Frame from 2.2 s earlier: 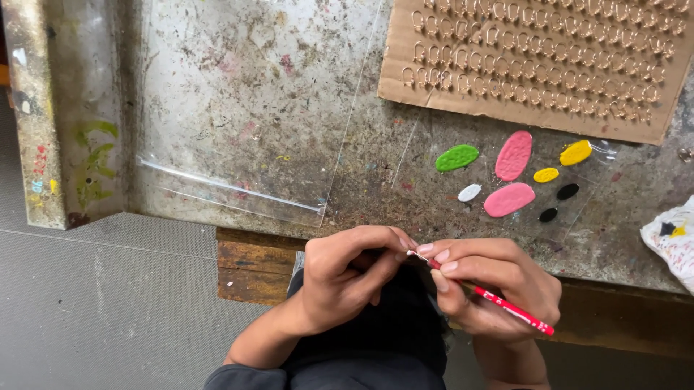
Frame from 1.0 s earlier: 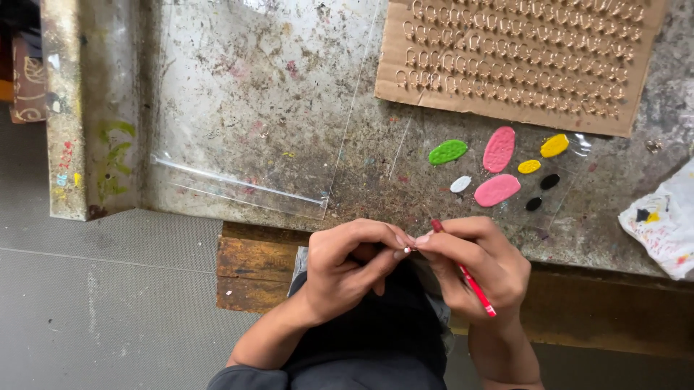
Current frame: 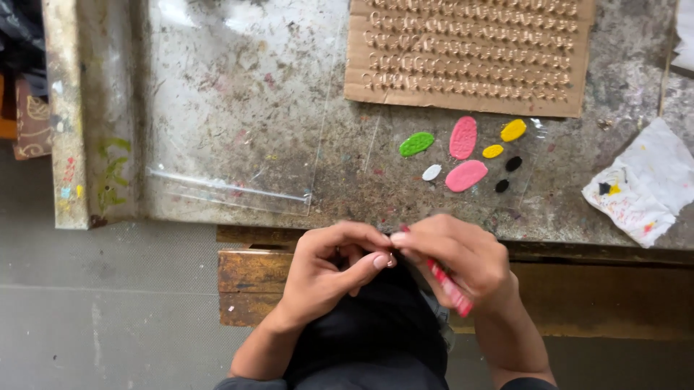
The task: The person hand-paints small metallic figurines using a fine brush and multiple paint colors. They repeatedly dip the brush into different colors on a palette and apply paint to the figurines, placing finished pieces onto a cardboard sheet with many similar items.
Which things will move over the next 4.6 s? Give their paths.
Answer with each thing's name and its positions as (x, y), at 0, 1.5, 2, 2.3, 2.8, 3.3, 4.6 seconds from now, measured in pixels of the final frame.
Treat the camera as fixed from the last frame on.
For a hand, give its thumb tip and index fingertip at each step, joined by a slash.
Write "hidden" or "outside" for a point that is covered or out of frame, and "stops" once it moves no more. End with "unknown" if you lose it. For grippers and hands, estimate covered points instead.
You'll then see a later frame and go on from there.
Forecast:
red fine paintbrush: (434, 268) (580, 253) (566, 201) (559, 201) (568, 239) (453, 258) (444, 258)
small metallic figurine: (390, 260) (393, 234) (389, 230) (388, 229) (388, 228) (386, 233) (385, 235)
left hand: (385, 259)/(387, 244) (383, 228)/(385, 228) (381, 224)/(381, 222) (381, 223)/(381, 223) (379, 224)/(380, 220) (377, 229)/(379, 227) (376, 230)/(381, 227)
right hand: (407, 251)/(399, 239) (566, 234)/(599, 234) (527, 184)/(534, 187) (523, 183)/(526, 187) (524, 220)/(542, 216) (410, 239)/(420, 243) (405, 243)/(412, 245)

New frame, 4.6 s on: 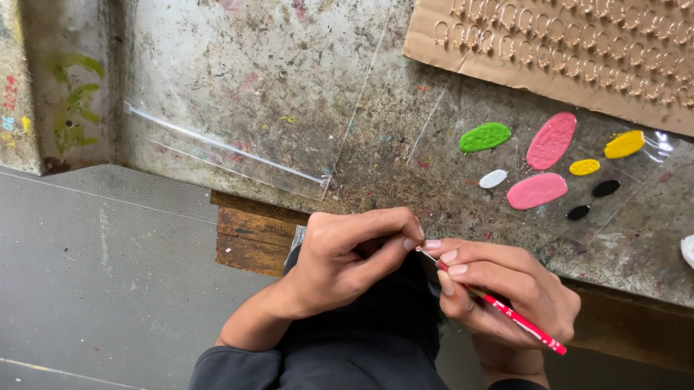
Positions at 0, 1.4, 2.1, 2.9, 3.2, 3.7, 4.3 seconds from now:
red fine paintbrush: (493, 302) outside (693, 290) (496, 307) (492, 306) stops
right hand: (445, 269)/(453, 273) (663, 234)/(670, 243) (632, 240)/(642, 254) (443, 272)/(454, 278) stops

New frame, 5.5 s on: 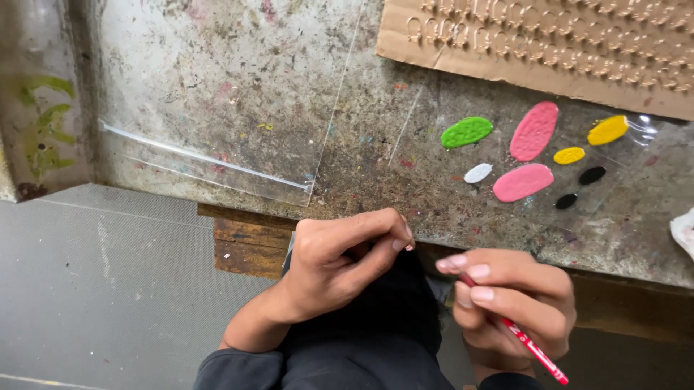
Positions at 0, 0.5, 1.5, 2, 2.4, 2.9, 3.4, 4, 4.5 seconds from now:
red fine paintbrush: (506, 324) (688, 319) (661, 304) (678, 227) (677, 217) (672, 217) (567, 286) (486, 294) (482, 293)
small metallic figurine: (409, 247) (408, 245) (414, 245) (406, 262) (410, 244) stops
left hand: (396, 240)/(403, 240) (398, 234)/(399, 237) (405, 235)/(406, 238) (400, 252)/(394, 252) (399, 234)/(400, 233) (398, 235)/(401, 232) (396, 230)/(396, 224) stops
right hand: (459, 287)/(480, 300) (688, 286)/(692, 306) (625, 254)/(643, 263) (629, 181)/(640, 193) (632, 170)/(638, 184) (626, 171)/(632, 182) (511, 273)/(513, 262) (437, 268)/(454, 269) (434, 270)/(450, 269)

